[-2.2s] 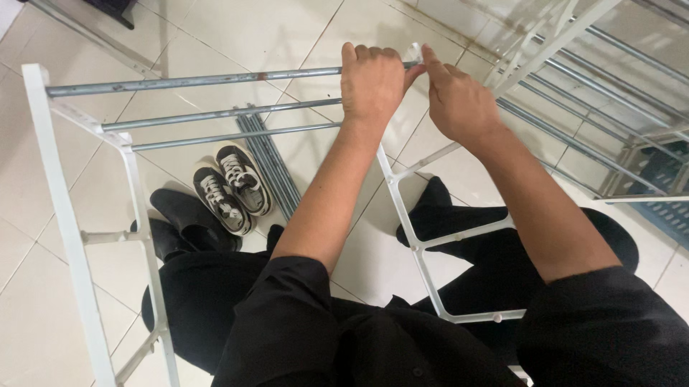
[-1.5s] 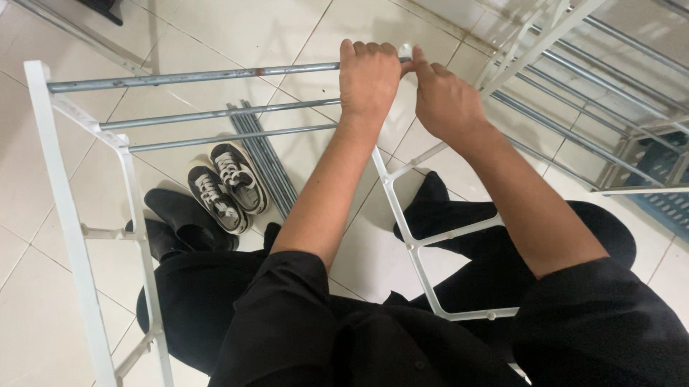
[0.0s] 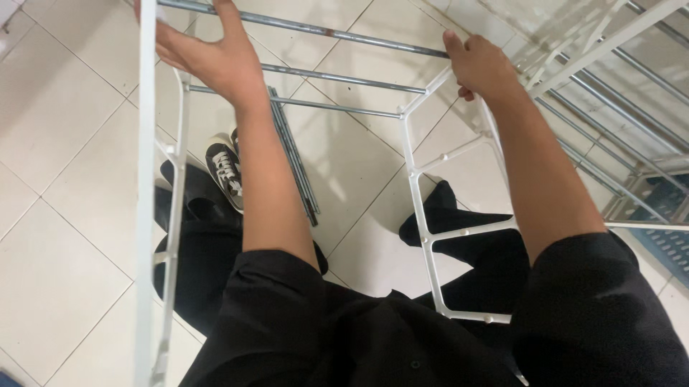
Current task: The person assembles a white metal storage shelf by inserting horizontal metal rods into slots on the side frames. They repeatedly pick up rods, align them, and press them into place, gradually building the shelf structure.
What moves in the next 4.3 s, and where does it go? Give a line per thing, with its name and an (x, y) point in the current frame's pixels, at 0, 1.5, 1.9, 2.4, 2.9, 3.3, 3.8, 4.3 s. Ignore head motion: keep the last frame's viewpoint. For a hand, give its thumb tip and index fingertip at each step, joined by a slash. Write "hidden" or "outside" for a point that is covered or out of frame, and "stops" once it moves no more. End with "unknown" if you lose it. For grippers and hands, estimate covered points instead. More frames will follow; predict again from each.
white shelf frame with metal crossbars: (328, 77) (338, 102) (358, 152) (372, 173) (368, 165) (374, 154) (382, 144) (382, 139)
left hand: outside/(140, 5) (259, 23)/(184, 27) (302, 99)/(252, 103) (316, 144)/(283, 146) (312, 154)/(288, 136) (323, 141)/(309, 116) (333, 153)/(324, 134) (322, 193)/(312, 183)
right hand: (450, 33)/(462, 64) (441, 98)/(461, 69) (461, 135)/(464, 131) (453, 145)/(454, 145) (402, 173)/(401, 157) (420, 165)/(411, 152) (424, 150)/(419, 142) (394, 157)/(396, 146)

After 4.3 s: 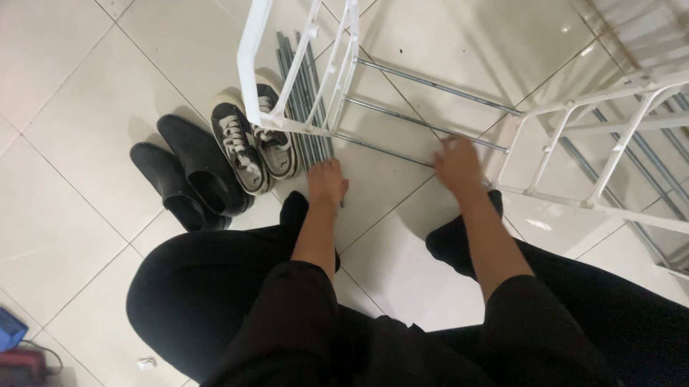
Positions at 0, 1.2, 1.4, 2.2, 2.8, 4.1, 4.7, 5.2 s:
white shelf frame with metal crossbars: (425, 124) (435, 116) (444, 118) (444, 118) (447, 120) (437, 128) stops
grey metal rod: hidden (325, 133) (338, 136) (454, 193) (467, 160) (492, 156) (477, 167) (480, 158)
left hand: (344, 182)/(335, 168) (352, 172)/(342, 178) (363, 176)/(353, 183) (351, 202)/(328, 192) (340, 138)/(338, 110) (343, 117)/(336, 98) (335, 140)/(329, 124) (337, 144)/(330, 126)
right hand: (438, 155)/(443, 142) (421, 168)/(423, 159) (409, 180)/(408, 166) (508, 220)/(523, 210) (521, 184)/(537, 183) (544, 172)/(538, 160) (481, 173)/(473, 164) (421, 153)/(407, 142)

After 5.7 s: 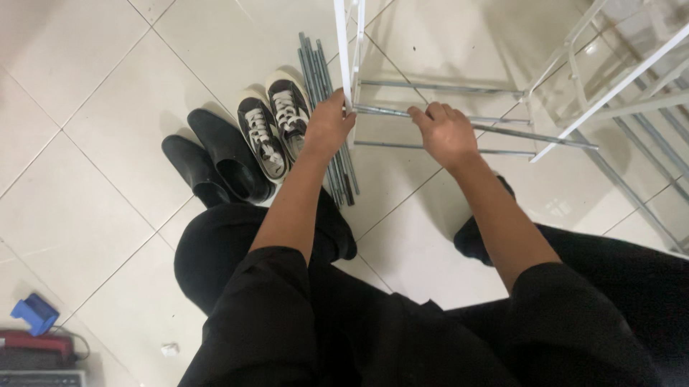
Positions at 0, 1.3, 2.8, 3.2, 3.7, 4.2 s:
white shelf frame with metal crossbars: (441, 116) (437, 124) (432, 129) (430, 122) stops
grey metal rod: (474, 127) (451, 133) (450, 134) (442, 133) (453, 125) (454, 129)
left hand: (354, 114)/(347, 98) (345, 109)/(338, 109) (345, 111)/(330, 112) stops
right hand: (425, 122)/(413, 111) (392, 119)/(394, 124) (425, 130)/(434, 126) (423, 129)/(431, 139) (444, 131)/(451, 123) (438, 135)/(454, 124)

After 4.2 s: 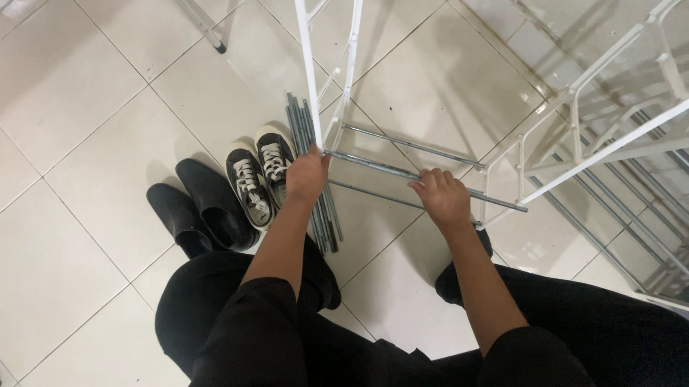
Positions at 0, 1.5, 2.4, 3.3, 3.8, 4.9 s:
white shelf frame with metal crossbars: (407, 172) (411, 169) (410, 161) (410, 164) (410, 164) (366, 146)
grey metal rod: (424, 180) (424, 181) (425, 180) (424, 177) (419, 183) (358, 145)
left hand: (328, 156)/(316, 158) (329, 159)/(317, 158) (334, 159)/(322, 161) (329, 156)/(318, 157) (326, 153)/(315, 152) (445, 201)/(445, 173)
right hand: (411, 184)/(424, 175) (395, 177)/(411, 181) (398, 174)/(410, 185) (398, 169)/(409, 181) (512, 181)/(545, 180) (447, 177)/(451, 173)

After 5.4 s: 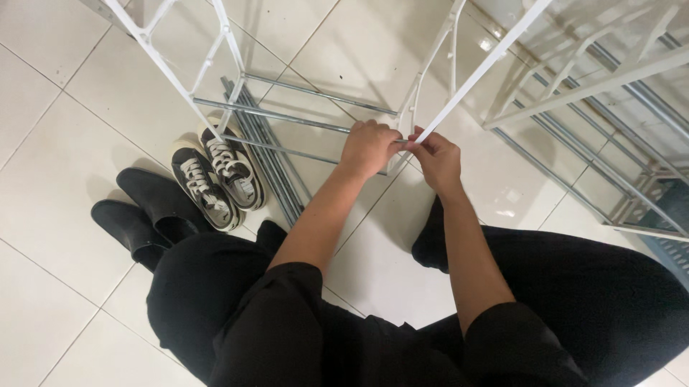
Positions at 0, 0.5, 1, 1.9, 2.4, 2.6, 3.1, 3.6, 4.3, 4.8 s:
white shelf frame with metal crossbars: (312, 123) (311, 118) (313, 119) (311, 112) (308, 115) (310, 115) (312, 111) (313, 114) (349, 133) (355, 127)
grey metal rod: (304, 121) (302, 121) (305, 118) (304, 116) (305, 118) (306, 119) (308, 115) (307, 118) (356, 139) (363, 144)
left hand: (408, 145)/(394, 144) (403, 149)/(392, 145) (408, 138)/(406, 138) (408, 142)/(405, 138) (411, 138)/(402, 141) (409, 139)/(403, 142) (405, 141)/(410, 140) (408, 142)/(410, 138) (295, 130)/(260, 125) (290, 137)/(244, 152)
right hand: (410, 144)/(412, 139) (410, 142)/(410, 137) (413, 136)/(416, 129) (415, 134)/(416, 132) (415, 136)/(416, 134) (415, 135)/(416, 133) (419, 135)/(419, 132) (416, 135)/(417, 130) (462, 126)/(467, 119) (446, 124)/(466, 123)

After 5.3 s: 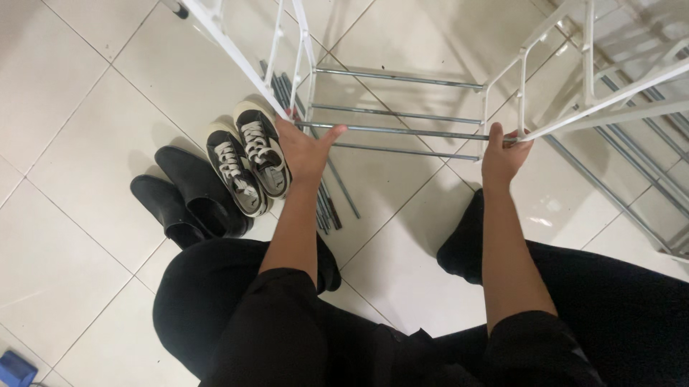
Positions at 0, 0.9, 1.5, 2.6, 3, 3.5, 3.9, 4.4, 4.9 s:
white shelf frame with metal crossbars: (396, 114) (393, 99) (395, 93) (399, 99) (399, 99) (399, 99) (399, 99) (406, 119) (402, 125)
grey metal rod: (404, 131) (400, 123) (397, 124) (399, 123) (399, 123) (399, 123) (399, 123) (407, 146) (392, 153)
grey metal rod: (328, 161) (328, 161) (328, 161) (351, 157) (386, 174) (403, 164) (403, 158) (444, 133) (400, 151)
left hand: (345, 128)/(287, 112) (343, 114)/(287, 96) (340, 114)/(289, 104) (367, 180)/(369, 172) (380, 179)/(378, 173) (291, 146)/(280, 143) (322, 143)/(305, 138) (307, 117)/(299, 108) (296, 127)/(282, 134)
right hand: (496, 128)/(513, 130) (493, 127)/(506, 127) (492, 138)/(490, 140) (393, 189)/(399, 173) (412, 187)/(423, 186) (507, 189)/(513, 173) (499, 182)/(506, 150) (509, 178)/(514, 173) (456, 189)/(462, 178)

